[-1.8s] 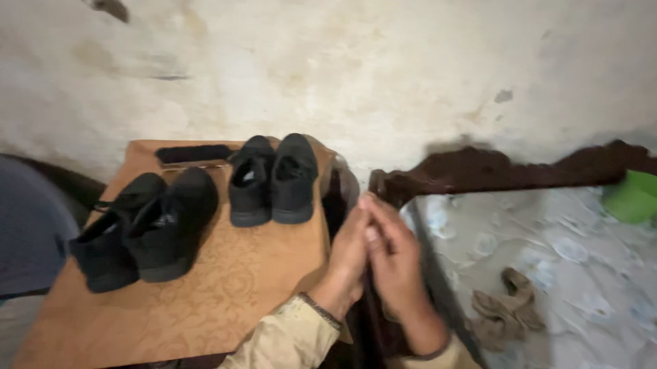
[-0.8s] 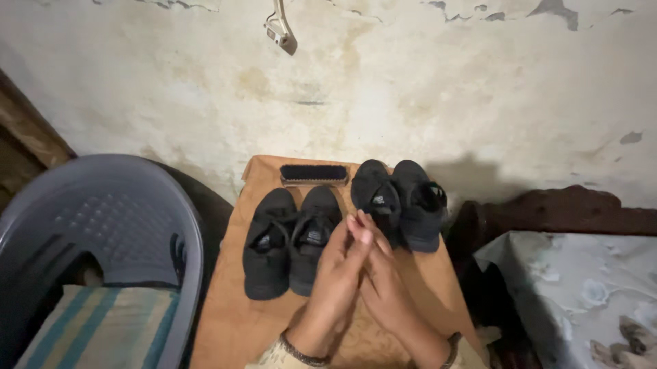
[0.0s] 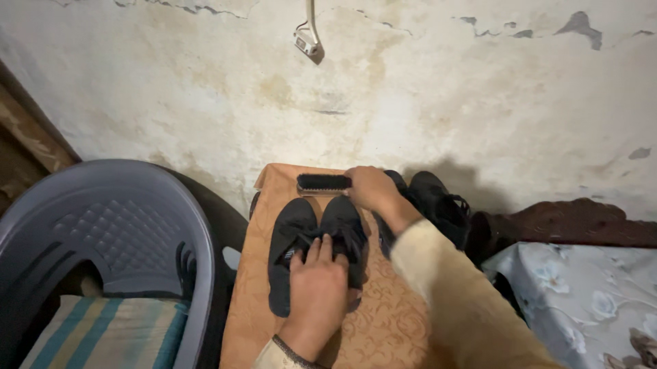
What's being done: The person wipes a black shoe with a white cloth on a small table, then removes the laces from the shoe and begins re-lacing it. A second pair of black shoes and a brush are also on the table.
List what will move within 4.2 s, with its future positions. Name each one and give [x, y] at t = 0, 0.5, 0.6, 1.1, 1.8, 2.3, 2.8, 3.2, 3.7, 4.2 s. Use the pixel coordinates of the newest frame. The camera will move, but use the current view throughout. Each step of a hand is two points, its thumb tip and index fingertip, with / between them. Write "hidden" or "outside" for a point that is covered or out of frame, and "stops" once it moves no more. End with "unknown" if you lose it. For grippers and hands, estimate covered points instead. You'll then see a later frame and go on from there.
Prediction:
black lace-up shoe: [343, 241] [357, 244] [359, 245] [358, 245] [387, 299] [392, 321] stops
left hand: [358, 297]/[341, 260] [367, 296]/[353, 261] [367, 297]/[355, 260] [367, 290]/[357, 263] outside/[412, 355] [383, 285]/[386, 272] [387, 287]/[391, 265] [383, 287]/[390, 282] [384, 287]/[401, 272] [400, 300]/[379, 287]
right hand: [346, 192]/[348, 179] [353, 186]/[353, 177] [357, 186]/[355, 180] [337, 197]/[335, 176] [419, 303]/[408, 283] [407, 280]/[410, 282] [423, 256]/[414, 246] [429, 261]/[426, 257] [425, 262]/[426, 257] [420, 252]/[413, 243]

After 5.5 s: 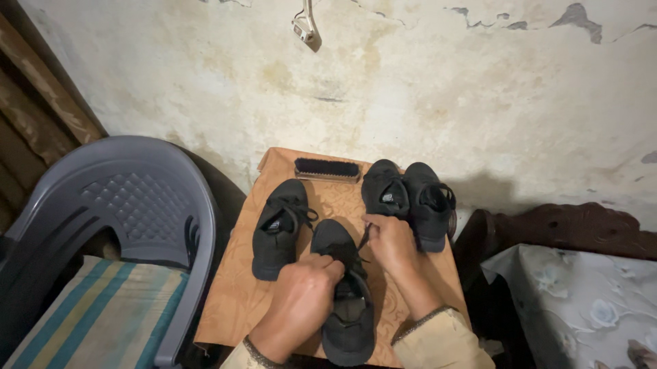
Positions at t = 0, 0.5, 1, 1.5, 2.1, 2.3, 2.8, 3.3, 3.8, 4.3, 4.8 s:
black lace-up shoe: [280, 229] [280, 229] [280, 229] [278, 211] [265, 183] [268, 183] [269, 197] stops
black lace-up shoe: [345, 291] [344, 290] [343, 290] [326, 228] [299, 206] [303, 208] [308, 208] stops
black lace-up shoe: [428, 206] [428, 206] [428, 206] [428, 206] [428, 206] [428, 206] [428, 206] [439, 212] [445, 301] [443, 300] [439, 296]
left hand: [330, 283]/[334, 280] [335, 276]/[332, 274] [308, 239]/[307, 235] [281, 254]/[270, 228] [267, 215]/[262, 195] [267, 216]/[263, 191] [382, 232]/[385, 204] [400, 242]/[395, 198] [384, 282]/[381, 253] [409, 270]/[413, 262] [432, 270]/[435, 261]
right hand: [373, 220]/[364, 214] [372, 219]/[364, 212] [348, 290]/[343, 251] [339, 213]/[337, 194] [311, 187]/[306, 177] [304, 197]/[311, 172] [431, 221]/[444, 195] [443, 243]/[454, 225] [450, 361]/[457, 344] [476, 337]/[468, 307] [452, 278]/[446, 266]

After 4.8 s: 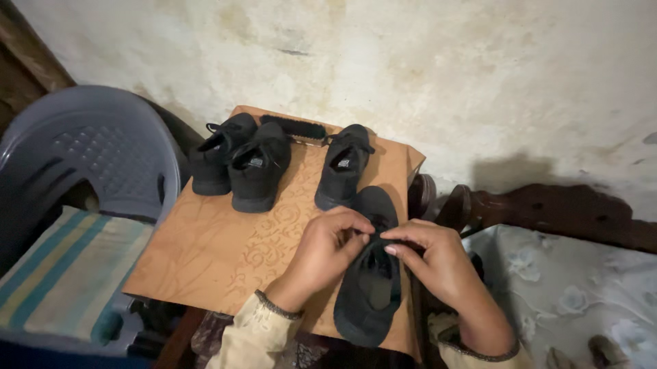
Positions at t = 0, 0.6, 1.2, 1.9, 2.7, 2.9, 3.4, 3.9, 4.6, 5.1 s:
left hand: [366, 239]/[370, 229] [369, 227]/[373, 219] [347, 226]/[361, 219] [342, 243]/[351, 245] [393, 237]/[376, 213] [380, 221]/[374, 218] [371, 217]/[371, 217] [358, 212]/[358, 215] [344, 206]/[340, 167] [372, 236]/[374, 228]
right hand: [389, 248]/[385, 235] [399, 232]/[388, 223] [403, 229]/[401, 221] [402, 221]/[398, 217] [415, 232]/[412, 219] [415, 229]/[414, 217] [393, 240]/[398, 233] [407, 240]/[409, 238] [381, 235]/[383, 223] [393, 243]/[396, 232]

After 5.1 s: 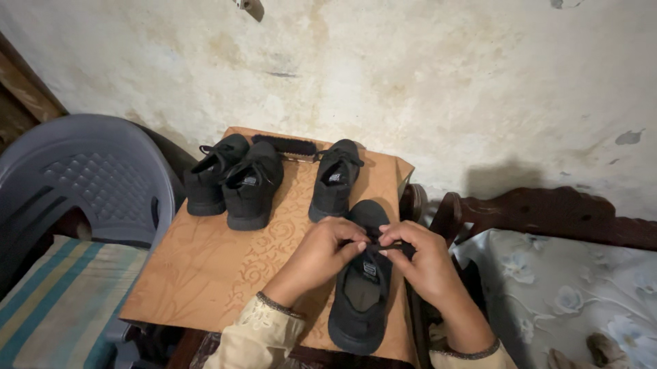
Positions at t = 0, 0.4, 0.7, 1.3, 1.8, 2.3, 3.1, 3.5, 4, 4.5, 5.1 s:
left hand: [364, 247]/[366, 238] [363, 239]/[361, 238] [365, 243]/[363, 242] [361, 242]/[363, 238] [358, 239]/[359, 233] [358, 236]/[356, 230] [362, 240]/[360, 226] [355, 234]/[358, 228] [361, 241]/[357, 236] [362, 237]/[359, 230] [366, 236]/[365, 228]
right hand: [385, 252]/[387, 241] [403, 237]/[400, 222] [380, 251]/[381, 241] [382, 245]/[383, 235] [373, 240]/[374, 231] [373, 240]/[375, 231] [374, 240]/[375, 231] [377, 238]/[375, 233] [384, 234]/[380, 222] [381, 231]/[382, 227] [379, 230]/[376, 226]

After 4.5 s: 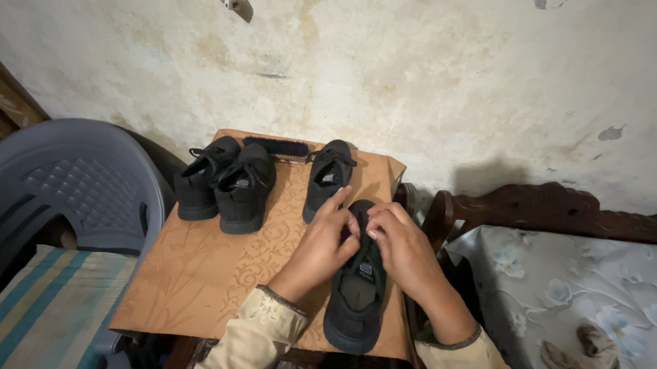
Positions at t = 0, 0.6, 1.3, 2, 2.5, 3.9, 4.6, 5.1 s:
left hand: [354, 238]/[351, 231] [359, 237]/[358, 229] [356, 232]/[350, 228] [356, 227]/[352, 221] [346, 226]/[350, 217] [325, 213]/[327, 205] [355, 238]/[356, 232] [355, 239]/[353, 234]
right hand: [373, 231]/[374, 227] [371, 231]/[368, 227] [370, 232]/[371, 227] [371, 234]/[372, 221] [375, 229]/[376, 219] [386, 221]/[385, 206] [373, 224]/[371, 216] [394, 224]/[382, 215]

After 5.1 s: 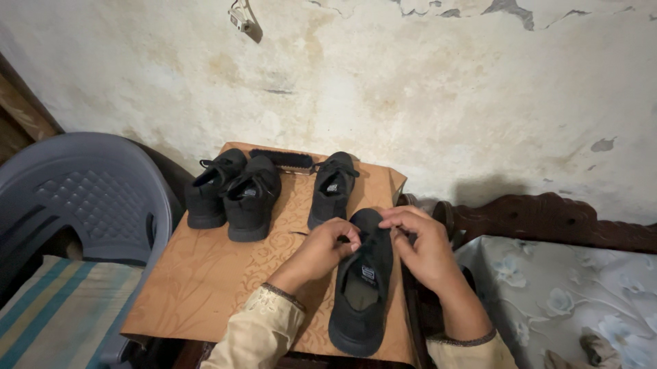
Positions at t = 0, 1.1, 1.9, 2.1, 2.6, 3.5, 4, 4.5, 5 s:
left hand: [357, 247]/[355, 242] [358, 236]/[362, 233] [362, 225]/[367, 224] [364, 230]/[369, 221] [310, 183]/[317, 189] [198, 149]/[185, 136] [360, 242]/[360, 237] [364, 247]/[359, 240] [361, 235]/[358, 219]
right hand: [395, 232]/[384, 223] [378, 243]/[373, 236] [377, 235]/[374, 229] [376, 235]/[374, 229] [385, 234]/[384, 230] [385, 229]/[377, 220] [386, 239]/[386, 216] [377, 239]/[375, 217] [368, 243]/[371, 214]

